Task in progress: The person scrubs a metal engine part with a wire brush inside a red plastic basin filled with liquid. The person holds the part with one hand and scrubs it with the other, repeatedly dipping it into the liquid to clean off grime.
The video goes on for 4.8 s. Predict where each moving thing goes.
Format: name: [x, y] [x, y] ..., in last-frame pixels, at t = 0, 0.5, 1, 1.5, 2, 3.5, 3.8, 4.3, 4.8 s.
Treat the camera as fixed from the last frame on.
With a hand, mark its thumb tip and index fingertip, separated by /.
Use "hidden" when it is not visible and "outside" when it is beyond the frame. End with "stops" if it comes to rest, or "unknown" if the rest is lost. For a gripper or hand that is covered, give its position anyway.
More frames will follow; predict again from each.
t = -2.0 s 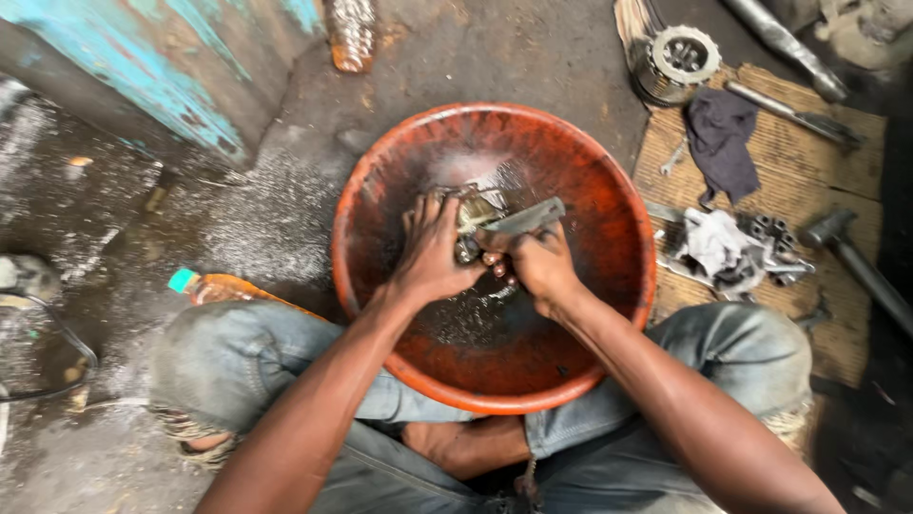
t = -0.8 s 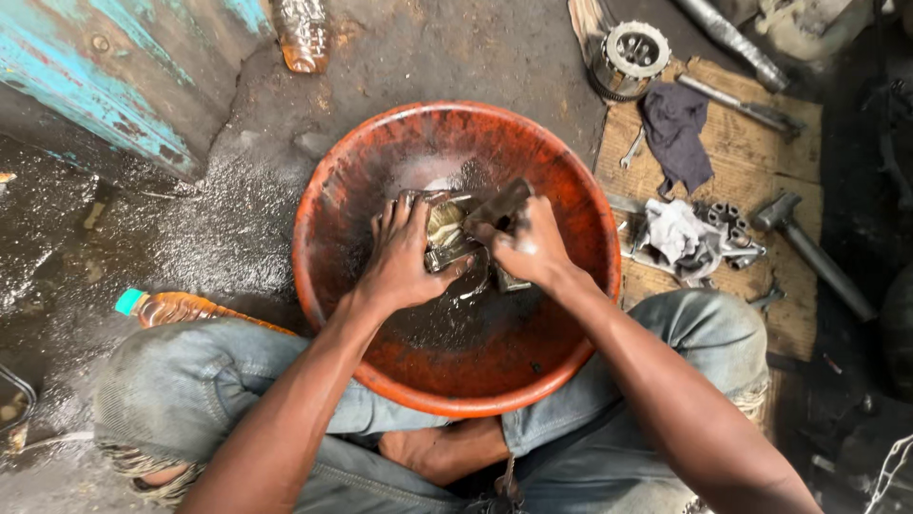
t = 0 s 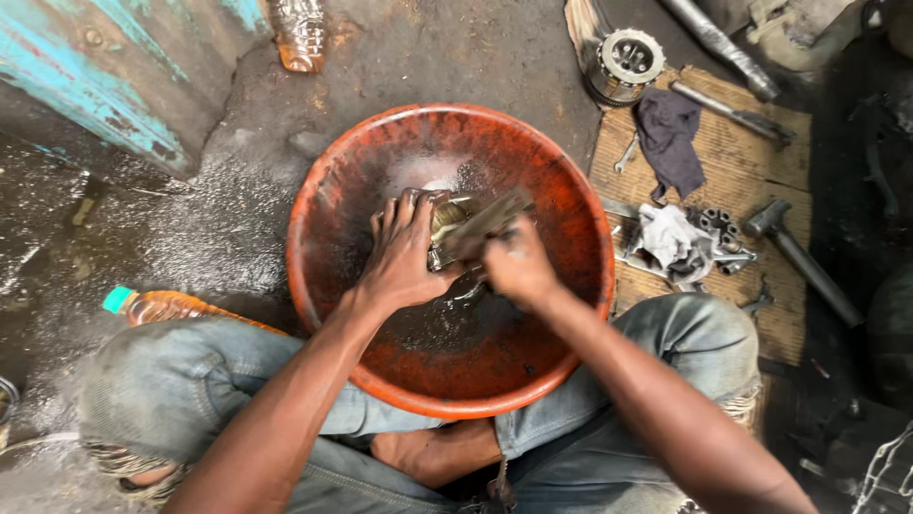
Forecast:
flat metal scraper blade: [488, 223] [497, 215] [482, 215] [488, 208] [490, 199] [449, 211] [448, 222] [451, 237] [447, 233]
left hand: [458, 274]/[423, 195] [458, 271]/[416, 193] [455, 275]/[420, 196] [462, 272]/[417, 193] [461, 271]/[420, 193] [435, 288]/[417, 202] [432, 286]/[420, 199] stops
right hand: [481, 236]/[462, 219] [465, 239]/[465, 226] [455, 245]/[458, 243] [490, 231]/[466, 209] [477, 231]/[459, 226] [452, 242]/[462, 237] [459, 248]/[444, 235] [438, 255]/[441, 253] [440, 255]/[443, 255]

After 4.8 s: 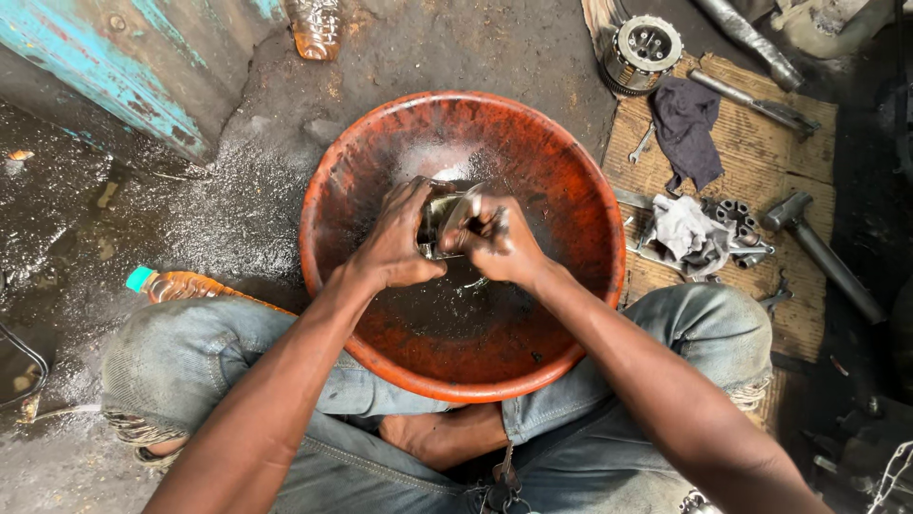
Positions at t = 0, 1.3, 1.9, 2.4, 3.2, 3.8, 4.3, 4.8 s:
metal engine cover: [441, 221] [444, 219] [446, 221] [447, 222] [449, 219] [450, 219] [461, 220] [458, 213]
flat metal scraper blade: [459, 217] [462, 207] [473, 204] [470, 217] [471, 208] [478, 197] [524, 168] [540, 170]
left hand: [439, 268]/[438, 185] [438, 267]/[442, 193] [436, 264]/[437, 181] [434, 265]/[426, 176] [432, 255]/[435, 180] [432, 262]/[424, 175] [431, 264]/[415, 175] [438, 263]/[410, 181]
right hand: [453, 239]/[455, 239] [458, 228]/[452, 234] [462, 223]/[457, 224] [479, 239]/[453, 241] [493, 233]/[454, 228] [486, 231]/[475, 226] [510, 206]/[495, 203] [514, 211]/[514, 212]

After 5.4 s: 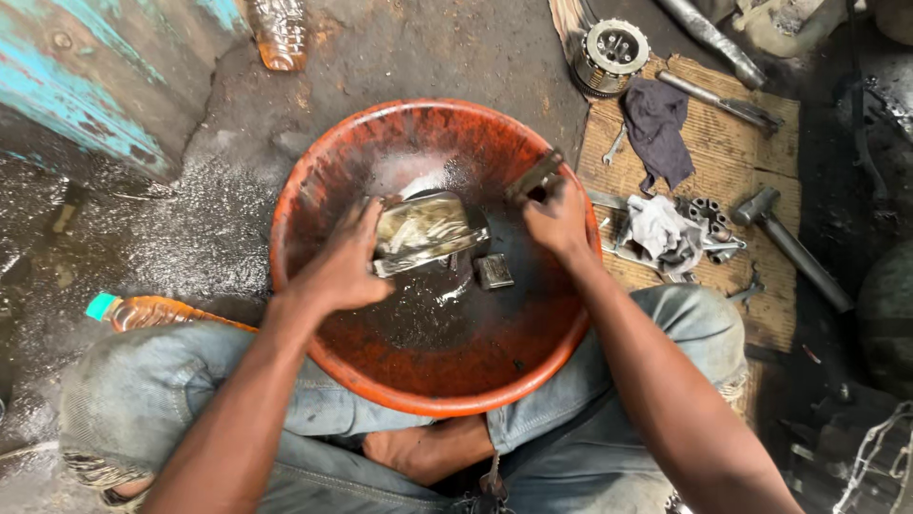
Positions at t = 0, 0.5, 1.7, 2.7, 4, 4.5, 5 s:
metal engine cover: [425, 231] [411, 246] [416, 235] [436, 240] [430, 247] [442, 245] [446, 245]
flat metal scraper blade: [534, 176] [445, 181] stops
dark scouring pad: hidden [479, 246] [426, 250] [477, 225] [449, 226] [442, 257] [437, 267]
left hand: [386, 282]/[374, 197] [360, 281]/[369, 205] [419, 278]/[395, 193] [417, 286]/[420, 213] [434, 276]/[428, 220] [435, 278]/[437, 213] [430, 278]/[430, 218]
right hand: [525, 204]/[519, 197] [483, 297]/[491, 267] [437, 265]/[439, 253] [464, 223]/[472, 214] [445, 245]/[443, 227] [447, 274]/[451, 266] [439, 274]/[449, 258]

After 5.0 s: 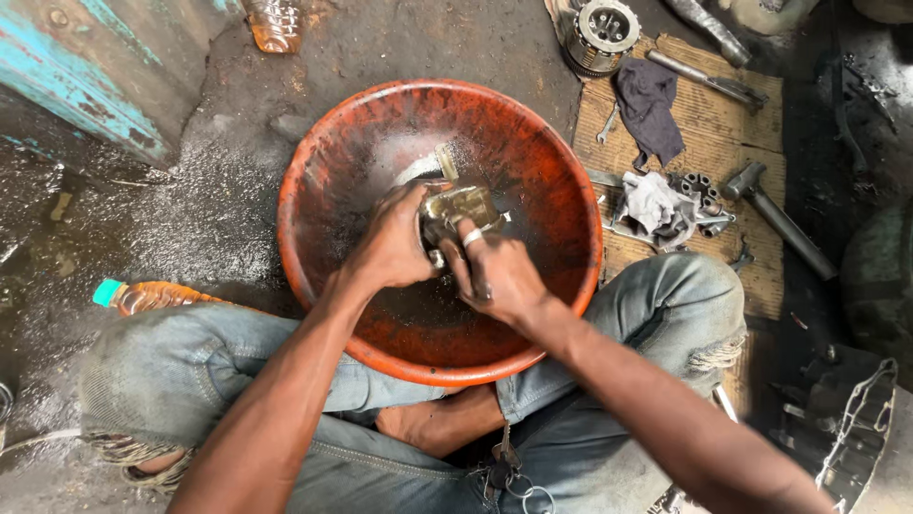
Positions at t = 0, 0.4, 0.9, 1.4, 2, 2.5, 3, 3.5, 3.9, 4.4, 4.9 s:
metal engine cover: [458, 216] [453, 220] [443, 221] [448, 215] [439, 192] [460, 190] [461, 191] [452, 187] [446, 186] [419, 242] [429, 257]
flat metal scraper blade: [447, 163] [447, 163] [447, 163] [447, 163] [447, 163] [447, 163] [447, 163] [447, 163] [447, 163] [459, 166] [496, 141]
dark scouring pad: [451, 236] [458, 248] [485, 219] [508, 191] [502, 185] [513, 179] [514, 171] [508, 155] [493, 156] [467, 173] [535, 147]
left hand: [443, 248]/[442, 188] [446, 253]/[433, 198] [426, 260]/[424, 191] [416, 255]/[416, 177] [470, 219]/[457, 155] [481, 217]/[464, 165] [470, 214]/[461, 155] [469, 218]/[450, 161] [465, 216]/[433, 154] [406, 203]/[399, 175] [440, 211]/[437, 181]
right hand: [453, 242]/[461, 228] [454, 256]/[465, 249] [487, 230]/[487, 209] [521, 194]/[527, 188] [502, 192]/[507, 175] [510, 193]/[515, 174] [509, 185]/[505, 176] [499, 178]/[499, 173] [484, 172]/[496, 164] [468, 199]/[481, 177] [490, 160]/[490, 157]

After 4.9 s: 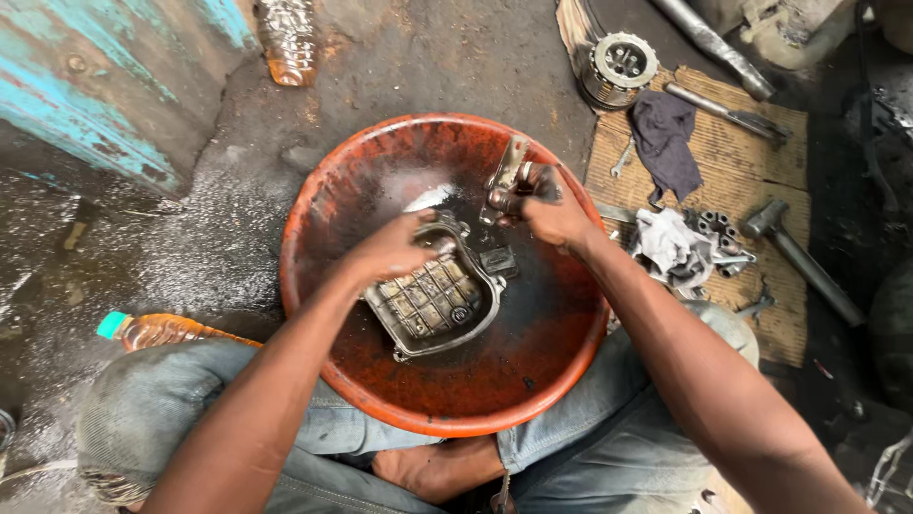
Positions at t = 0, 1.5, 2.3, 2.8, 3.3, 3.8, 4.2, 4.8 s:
metal engine cover: [431, 293] [448, 300] [444, 296] [446, 296] [439, 281] [432, 287] [441, 275] [461, 256]
flat metal scraper blade: [504, 176] [466, 186] [454, 194] [462, 200] [480, 177] hidden hidden hidden
dark scouring pad: [542, 186] [491, 197] [487, 208] [498, 212] [491, 198] hidden hidden hidden
short brush with metal ferrule: [496, 260] [496, 260] [496, 260] [496, 260] [496, 260] [513, 286] [493, 265] [466, 304]
left hand: [443, 247]/[441, 215] [432, 255]/[440, 236] [429, 248]/[441, 221] [425, 248]/[441, 220] [409, 241]/[409, 230] [404, 250]/[422, 210] [419, 261]/[409, 207] [463, 271]/[460, 221]
right hand: [495, 197]/[496, 193] [467, 213]/[471, 217] [482, 220]/[470, 218] [484, 224]/[474, 221] [489, 213]/[497, 203] [517, 282]/[518, 264] [497, 258]/[496, 243] [460, 320]/[459, 299]

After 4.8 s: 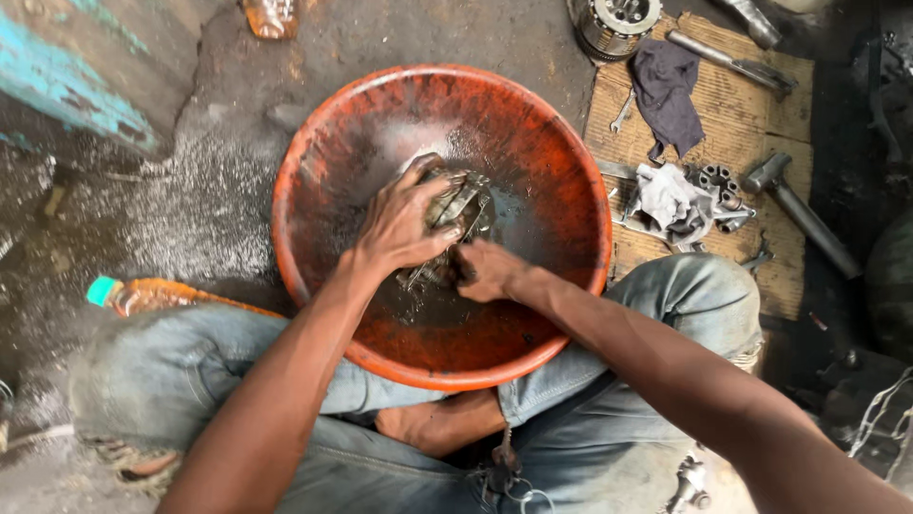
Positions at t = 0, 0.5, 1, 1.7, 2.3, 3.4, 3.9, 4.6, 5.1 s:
metal engine cover: [451, 214] [447, 214] [450, 208] [434, 203] [426, 192] [425, 202] [422, 204] [424, 197] [428, 199]
short brush with metal ferrule: [456, 264] [449, 266] [441, 268] [489, 207] [482, 206] [440, 229] [437, 210] [434, 231] [444, 243]
left hand: [453, 229]/[449, 179] [458, 223]/[455, 167] [456, 226]/[448, 169] [478, 165]/[467, 128] [404, 192]/[381, 152] [436, 162]/[418, 148] [437, 164]/[415, 145] [433, 160]/[419, 143] [436, 164]/[410, 145]
right hand: [451, 282]/[450, 262] [463, 268]/[472, 259] [448, 267]/[443, 253] [481, 224]/[467, 215] [481, 211]/[485, 204] [455, 247]/[452, 227] [444, 227]/[445, 219] [459, 245]/[459, 231] [472, 255]/[476, 248]

